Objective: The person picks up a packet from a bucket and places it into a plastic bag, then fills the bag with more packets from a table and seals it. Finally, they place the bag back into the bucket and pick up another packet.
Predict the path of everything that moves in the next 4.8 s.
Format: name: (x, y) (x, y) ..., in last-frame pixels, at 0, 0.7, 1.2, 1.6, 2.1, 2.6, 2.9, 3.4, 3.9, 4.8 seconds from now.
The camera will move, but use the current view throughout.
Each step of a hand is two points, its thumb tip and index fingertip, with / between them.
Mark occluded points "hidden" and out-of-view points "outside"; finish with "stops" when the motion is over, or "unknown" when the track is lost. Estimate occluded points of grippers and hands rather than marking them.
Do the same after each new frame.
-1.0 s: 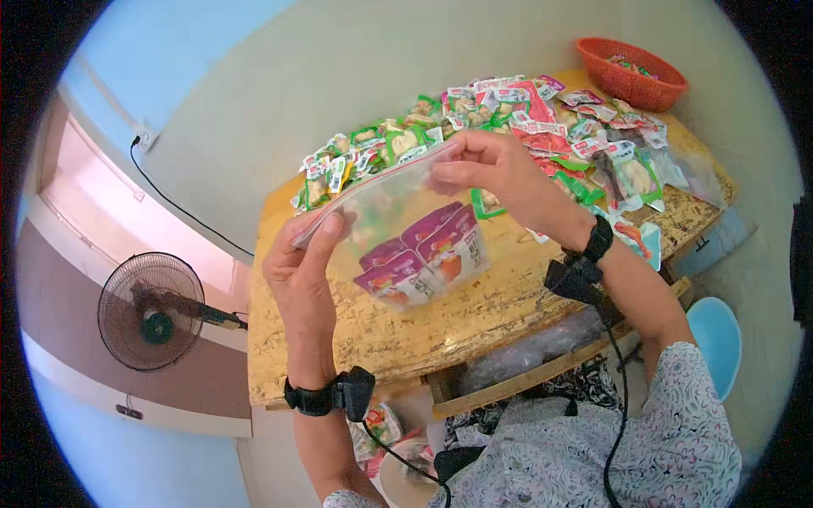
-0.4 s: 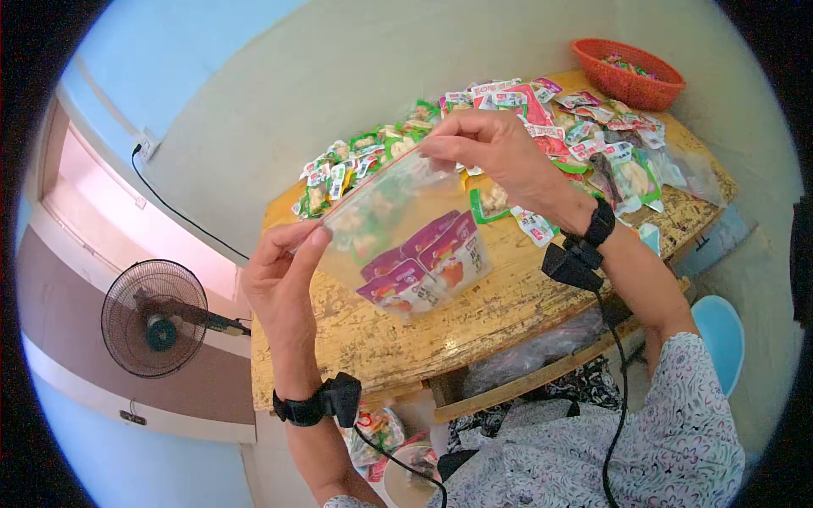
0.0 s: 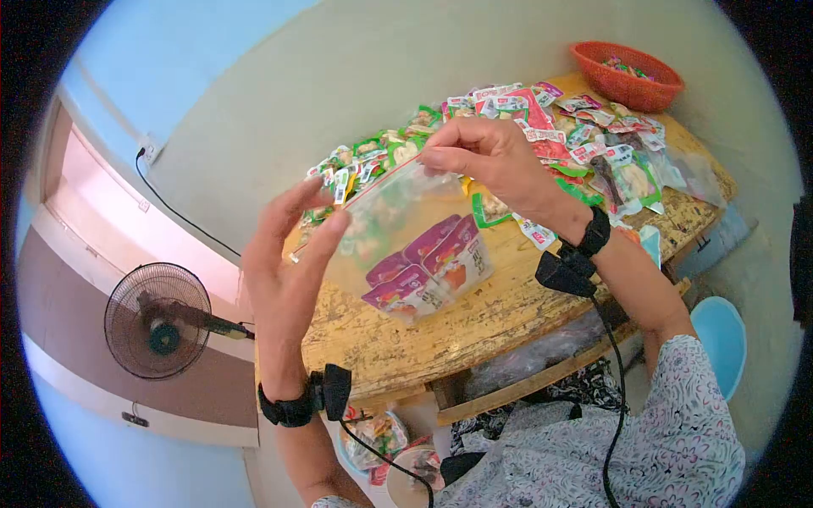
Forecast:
clear zip bag of purple snack packets: (409, 246) (420, 243) (415, 239) (410, 237) (420, 253) (448, 257) (453, 259) (370, 285) (307, 467) (439, 481)
left hand: (350, 211)/(332, 185) (340, 226)/(330, 217) (355, 265)/(363, 250) (349, 265)/(360, 256) (367, 262)/(348, 232) (440, 273)/(429, 238) (436, 273)/(432, 258) (342, 292)/(347, 286) (293, 474)/(297, 472) (440, 484)/(447, 486)
right hand: (435, 155)/(428, 158) (445, 155)/(438, 157) (444, 170)/(441, 171) (447, 176)/(447, 194) (452, 196)/(469, 209) (459, 222)/(475, 230) (476, 227)/(491, 233) (490, 266)/(499, 270) (468, 329)/(469, 324) (487, 299)/(484, 287)

